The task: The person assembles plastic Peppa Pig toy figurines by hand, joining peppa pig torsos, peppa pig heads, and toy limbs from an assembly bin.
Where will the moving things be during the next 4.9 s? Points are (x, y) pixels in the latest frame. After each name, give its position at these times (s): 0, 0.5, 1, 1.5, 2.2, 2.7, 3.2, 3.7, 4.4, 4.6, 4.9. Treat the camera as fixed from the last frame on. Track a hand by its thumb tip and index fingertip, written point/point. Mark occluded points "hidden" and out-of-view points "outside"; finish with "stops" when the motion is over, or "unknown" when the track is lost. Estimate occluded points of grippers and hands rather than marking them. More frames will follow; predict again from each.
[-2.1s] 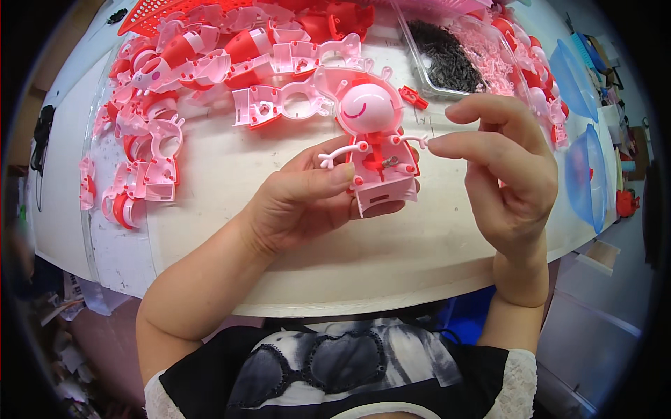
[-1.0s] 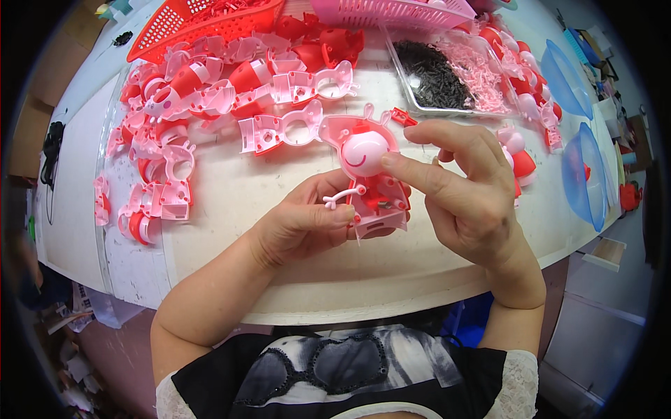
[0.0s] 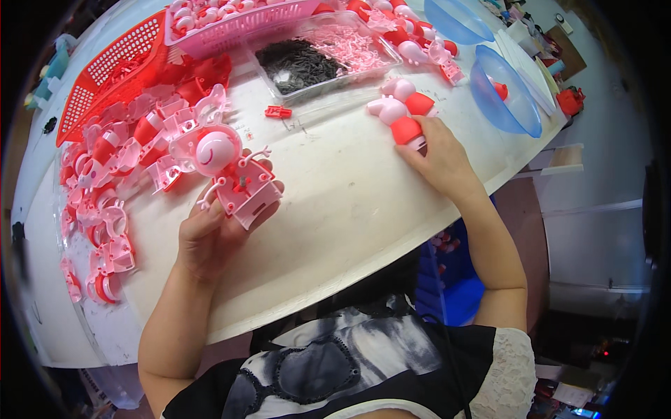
pig toy half with head and arms: (233, 176) (235, 169) (242, 165) (237, 165) (239, 164) (244, 166) (243, 163) (242, 156) (233, 162) stops
pink and red pig half shell: (401, 123) (363, 138) (316, 142) (316, 142) (316, 142) (316, 142) (316, 142) (316, 142) (327, 137) (330, 136) (304, 112)
left hand: (217, 203)/(249, 157) (228, 200)/(252, 150) (244, 196)/(254, 153) (241, 195)/(253, 152) (240, 189)/(258, 152) (248, 191)/(264, 155) (242, 189)/(264, 153) (246, 182)/(254, 149) (240, 189)/(252, 149) (219, 185)/(251, 148) (214, 192)/(253, 148)
right hand: (405, 148)/(416, 120) (383, 160)/(385, 125) (339, 156)/(333, 117) (274, 170)/(269, 160) (269, 161)/(267, 154) (275, 166)/(269, 157) (284, 158)/(274, 139) (359, 155)/(357, 115) (367, 158)/(374, 128) (368, 157)/(372, 124) (363, 143)/(361, 99)

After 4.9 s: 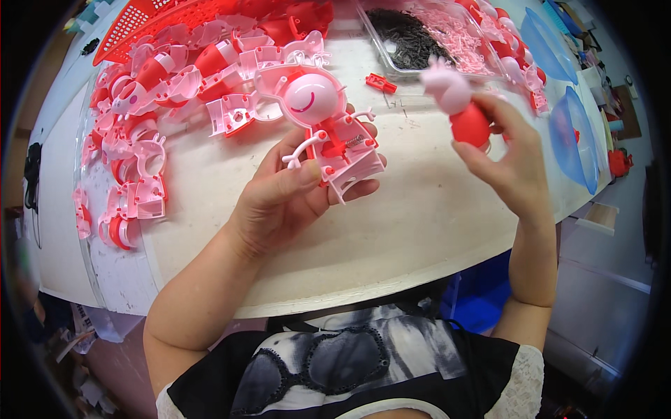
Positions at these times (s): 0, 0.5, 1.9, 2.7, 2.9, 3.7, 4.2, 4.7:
pig toy half with head and arms: (329, 130) (333, 131) (368, 130) (357, 125) (359, 123) (361, 121) (364, 122) (346, 126)
pink and red pig half shell: (461, 110) (408, 99) (413, 133) (390, 115) (395, 111) (433, 123) (431, 126) (431, 95)
left hand: (314, 161)/(347, 114) (339, 172)/(345, 123) (370, 195)/(356, 123) (365, 174)/(357, 118) (361, 169)/(355, 115) (363, 177)/(359, 120) (366, 178)/(362, 122) (335, 169)/(363, 124)
right hand: (463, 147)/(471, 101) (418, 171)/(411, 99) (411, 196)/(422, 95) (396, 193)/(401, 110) (395, 185)/(402, 111) (419, 185)/(432, 94) (405, 188)/(416, 88) (426, 147)/(434, 88)

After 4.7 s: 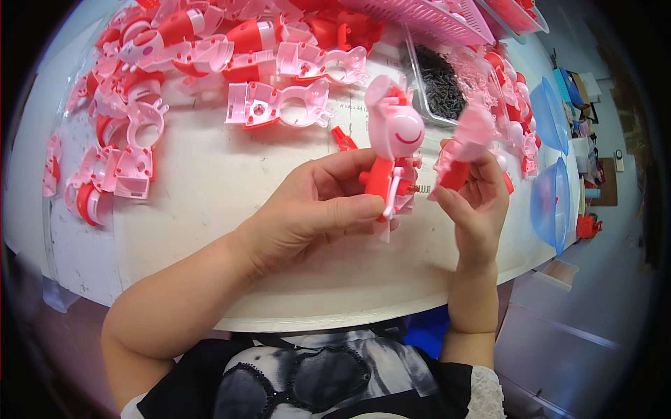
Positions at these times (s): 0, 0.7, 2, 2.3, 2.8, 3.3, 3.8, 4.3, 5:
pig toy half with head and arms: (390, 159) (398, 173) (389, 177) (386, 171) (376, 172) (367, 173) (363, 172) (361, 171) (367, 163)
pink and red pig half shell: (461, 149) (413, 169) stops
left hand: (384, 205)/(395, 159) (391, 242)/(409, 178) (390, 228)/(402, 179) (381, 212)/(399, 176) (384, 221)/(386, 160) (373, 230)/(378, 153) (372, 230)/(380, 147) (370, 235)/(379, 143) (379, 215)/(382, 135)
right hand: (444, 195)/(461, 141) (427, 215)/(429, 200) (421, 215)/(419, 196) (404, 219)/(400, 194) (455, 195)/(442, 168) (440, 196)/(426, 176) (451, 189)/(443, 163) (450, 186)/(441, 165) (439, 193)/(441, 171)

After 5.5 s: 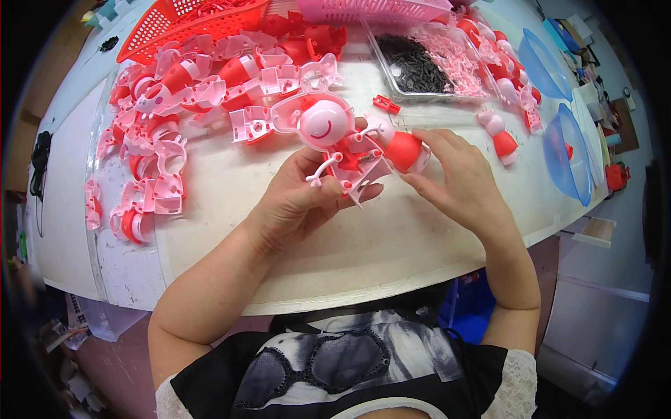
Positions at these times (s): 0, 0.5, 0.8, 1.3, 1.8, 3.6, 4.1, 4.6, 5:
pig toy half with head and arms: (338, 149) (337, 149) (338, 148) (335, 144) (339, 146) (342, 166) (339, 172) (330, 156) (339, 153)
pink and red pig half shell: (396, 146) (395, 144) (395, 142) (402, 130) (424, 122) (383, 122) (383, 122) (383, 122) (402, 135)
left hand: (347, 183)/(357, 122) (350, 183)/(356, 119) (347, 182)/(360, 122) (349, 180)/(356, 123) (361, 185)/(356, 126) (356, 209)/(367, 135) (356, 223)/(371, 139) (356, 200)/(357, 123) (366, 197)/(361, 122)
right hand: (419, 172)/(422, 134) (407, 170)/(413, 132) (401, 167)/(412, 132) (414, 152)/(422, 121) (412, 170)/(413, 123) (394, 146)/(388, 140) (387, 140)/(380, 138) (410, 164)/(417, 129) (413, 165)/(420, 128)

